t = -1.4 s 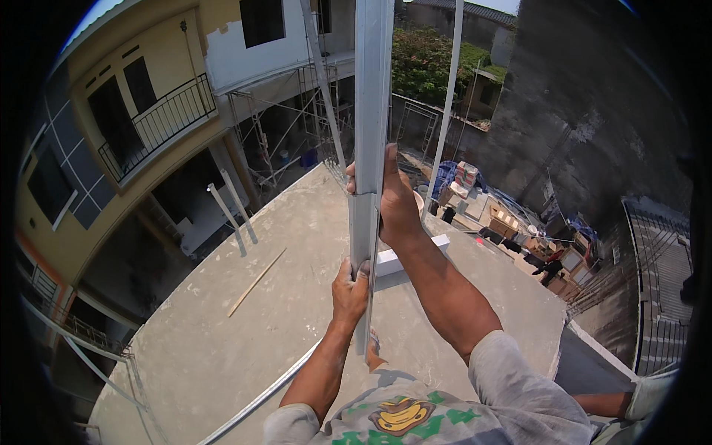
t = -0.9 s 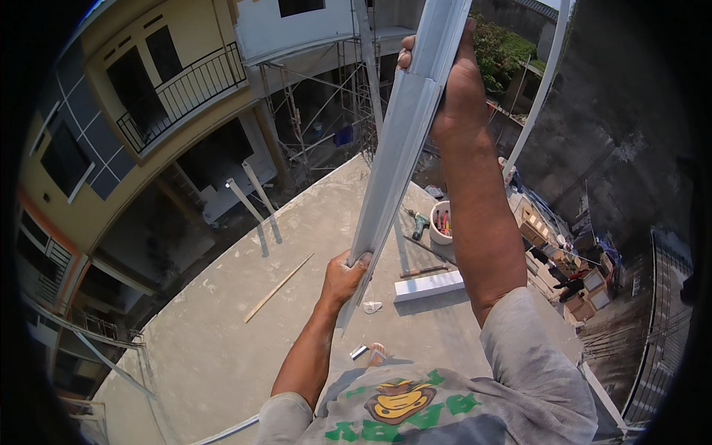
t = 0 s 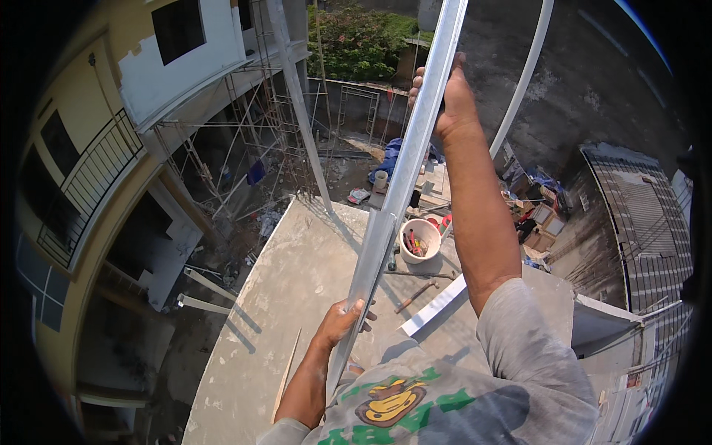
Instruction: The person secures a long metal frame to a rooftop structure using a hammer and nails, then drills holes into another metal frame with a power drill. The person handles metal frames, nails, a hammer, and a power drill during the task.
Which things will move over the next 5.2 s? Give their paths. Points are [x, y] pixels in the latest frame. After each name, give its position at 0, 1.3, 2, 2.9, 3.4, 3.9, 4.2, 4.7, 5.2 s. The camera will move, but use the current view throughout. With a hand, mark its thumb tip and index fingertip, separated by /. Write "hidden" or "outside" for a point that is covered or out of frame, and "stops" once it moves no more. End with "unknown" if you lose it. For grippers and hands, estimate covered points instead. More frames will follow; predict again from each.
long silver spliced metal channel: [382, 228] [386, 187] [360, 190] [372, 212] [370, 232] [365, 238] [357, 244] stops
left hand: [363, 302]/[371, 304] [380, 223]/[382, 233] [365, 212]/[353, 206] [375, 224]/[370, 229] [373, 244]/[367, 244] [368, 252]/[359, 249] [363, 256]/[356, 253] stops
right hand: [464, 54]/[418, 70] [403, 145]/[381, 159] [356, 160]/[364, 178] [372, 200]/[375, 208] [373, 224]/[373, 226] [374, 231]/[375, 229] [407, 250]/[416, 238] [428, 252]/[438, 251] [407, 254]/[409, 255]

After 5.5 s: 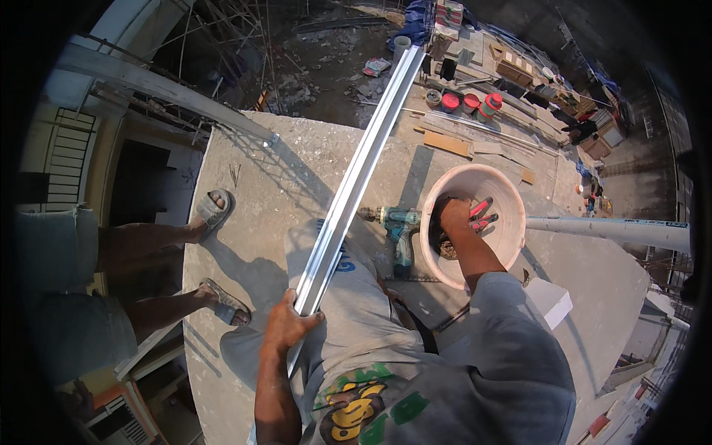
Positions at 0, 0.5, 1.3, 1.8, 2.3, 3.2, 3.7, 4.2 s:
long silver spliced metal channel: [315, 278] [310, 279] [331, 269] [324, 275] [322, 267] [302, 281] [306, 283] [296, 285]
teal cordless drill: [399, 229] [399, 229] [399, 229] [399, 229] [399, 229] [402, 213] [386, 244] [424, 282]
small dark screw: hidden hidden hidden [316, 287] [300, 296] hidden hidden hidden
left hand: [322, 318]/[302, 301] [296, 292]/[296, 301] [324, 285]/[320, 296] [305, 292]/[305, 281] [295, 296]/[299, 292] [290, 295]/[295, 293] [289, 290]/[295, 288] [284, 289]/[289, 286]
right hand: [446, 212]/[450, 212] [447, 217]/[450, 215] [385, 259]/[390, 255] [319, 293]/[322, 287] [309, 300]/[309, 292] [396, 223]/[398, 223] [387, 259]/[383, 253] [416, 332]/[430, 295]

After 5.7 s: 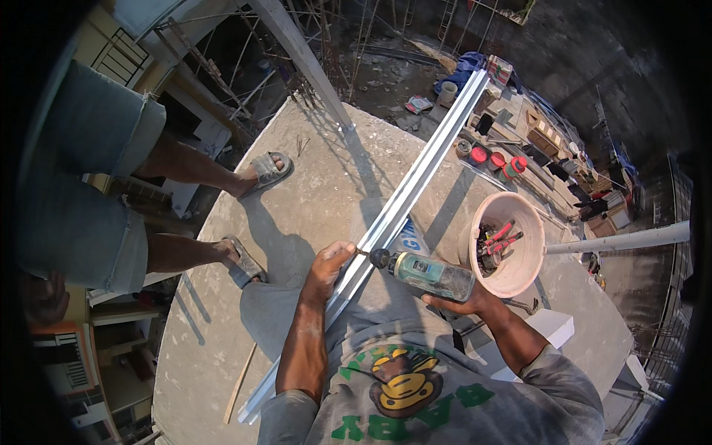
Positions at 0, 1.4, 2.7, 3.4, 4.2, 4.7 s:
long silver spliced metal channel: [365, 260] [366, 245] [356, 246] [354, 243] [359, 247] [358, 250]
teal cordless drill: [432, 276] [463, 281] [447, 288] [438, 285] [428, 282] [425, 292]
small dark screw: [362, 253] [391, 238] [380, 246] [374, 239] stops
left hand: [351, 246]/[356, 252] [373, 265]/[349, 248] [346, 276]/[339, 242] [349, 257]/[339, 234] [356, 264]/[347, 248] [356, 267]/[348, 245]
right hand: [427, 304]/[421, 278] [451, 304]/[447, 281] [435, 313]/[432, 290] [427, 310]/[428, 283] [420, 309]/[423, 279] [421, 316]/[420, 281]

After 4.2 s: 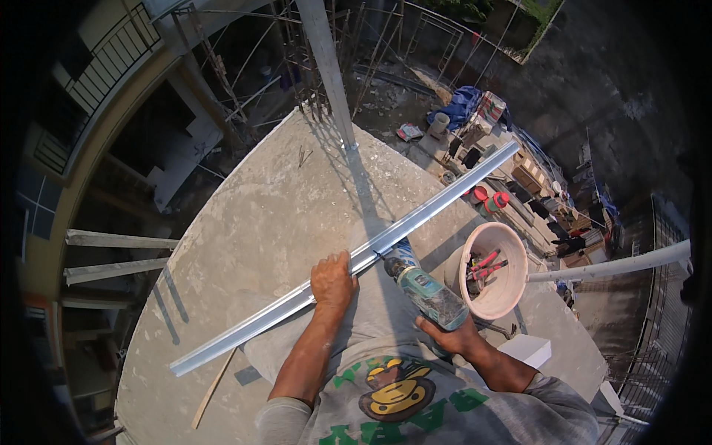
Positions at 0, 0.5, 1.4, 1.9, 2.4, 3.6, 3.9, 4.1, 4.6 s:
teal cordless drill: [429, 296] [427, 305] [428, 315] [427, 314] [426, 313] [420, 314] [415, 318] [412, 317] [416, 310]
right hand: [417, 322]/[421, 294] [418, 328]/[420, 295] [417, 337]/[420, 308] [417, 334]/[418, 302] [417, 335]/[420, 295] [418, 339]/[419, 290] [415, 334]/[415, 289] [413, 334]/[413, 289] [431, 317]/[415, 280]

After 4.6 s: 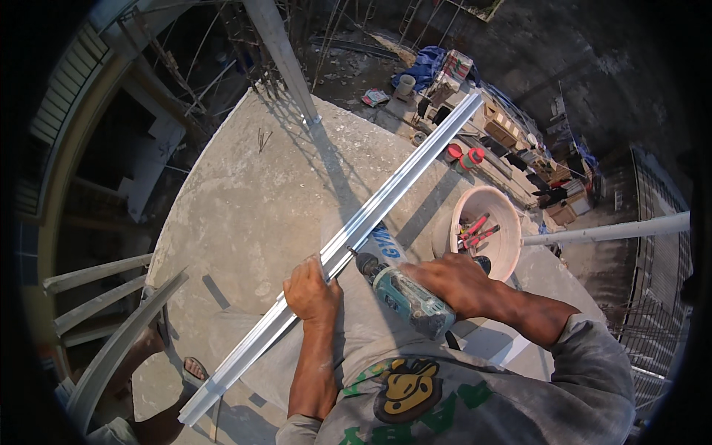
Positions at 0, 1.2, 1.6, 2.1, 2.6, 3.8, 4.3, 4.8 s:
long silver spliced metal channel: [333, 257] [291, 282] [299, 269] [310, 270] [320, 266] [340, 255] [337, 253] [343, 268]
teal cordless drill: [409, 300] [406, 245] [430, 259] stops
small dark screw: [350, 249] [339, 253] [355, 239] [370, 236] [379, 233] hidden hidden hidden
left hand: [330, 280]/[318, 258] [291, 312]/[273, 289] [295, 299]/[282, 277] [313, 296]/[296, 275] [335, 276]/[305, 265] [327, 260]/[318, 266] [321, 261]/[308, 267] [313, 252]/[314, 253]
right hand: [427, 306]/[404, 266] [407, 264]/[411, 235] [413, 271]/[407, 262] [447, 236]/[451, 233] [446, 240]/[449, 236] [484, 222]/[484, 217] [555, 153]/[556, 144] [364, 250]/[363, 239]

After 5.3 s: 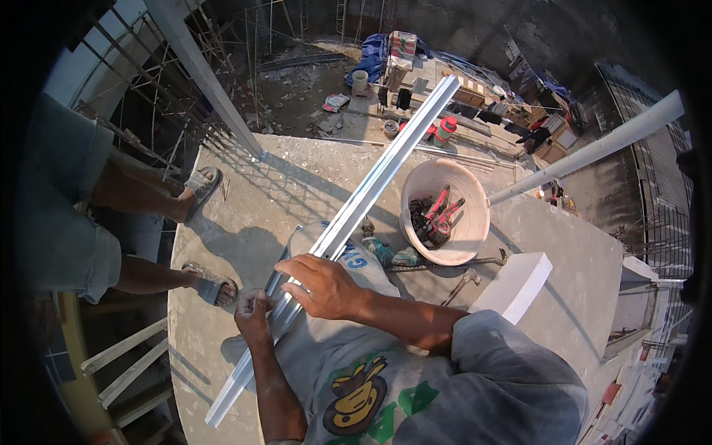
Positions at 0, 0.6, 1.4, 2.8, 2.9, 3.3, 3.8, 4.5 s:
long silver spliced metal channel: [298, 289] [293, 303] [293, 303] [293, 303] [293, 303] [297, 288] [301, 280] [301, 283]
teal cordless drill: [385, 253] [377, 251] [418, 255] [304, 306] [304, 307] [380, 322] [356, 336] [344, 341]
small dark screw: hidden hidden [247, 299] [248, 291] [245, 289] [292, 300] [288, 311] [283, 312]
left hand: [259, 293]/[261, 295] [253, 298]/[256, 297] [238, 296]/[242, 291] [236, 294]/[239, 283] [231, 295]/[238, 282] [303, 311]/[269, 285] [303, 303]/[280, 285] [306, 307]/[283, 289]
right hand: [299, 280]/[293, 264] [389, 264]/[389, 249] [402, 286]/[393, 266] [307, 334]/[295, 311] [308, 334]/[293, 311] [384, 346]/[359, 319] [363, 356]/[344, 327] [354, 366]/[333, 327]

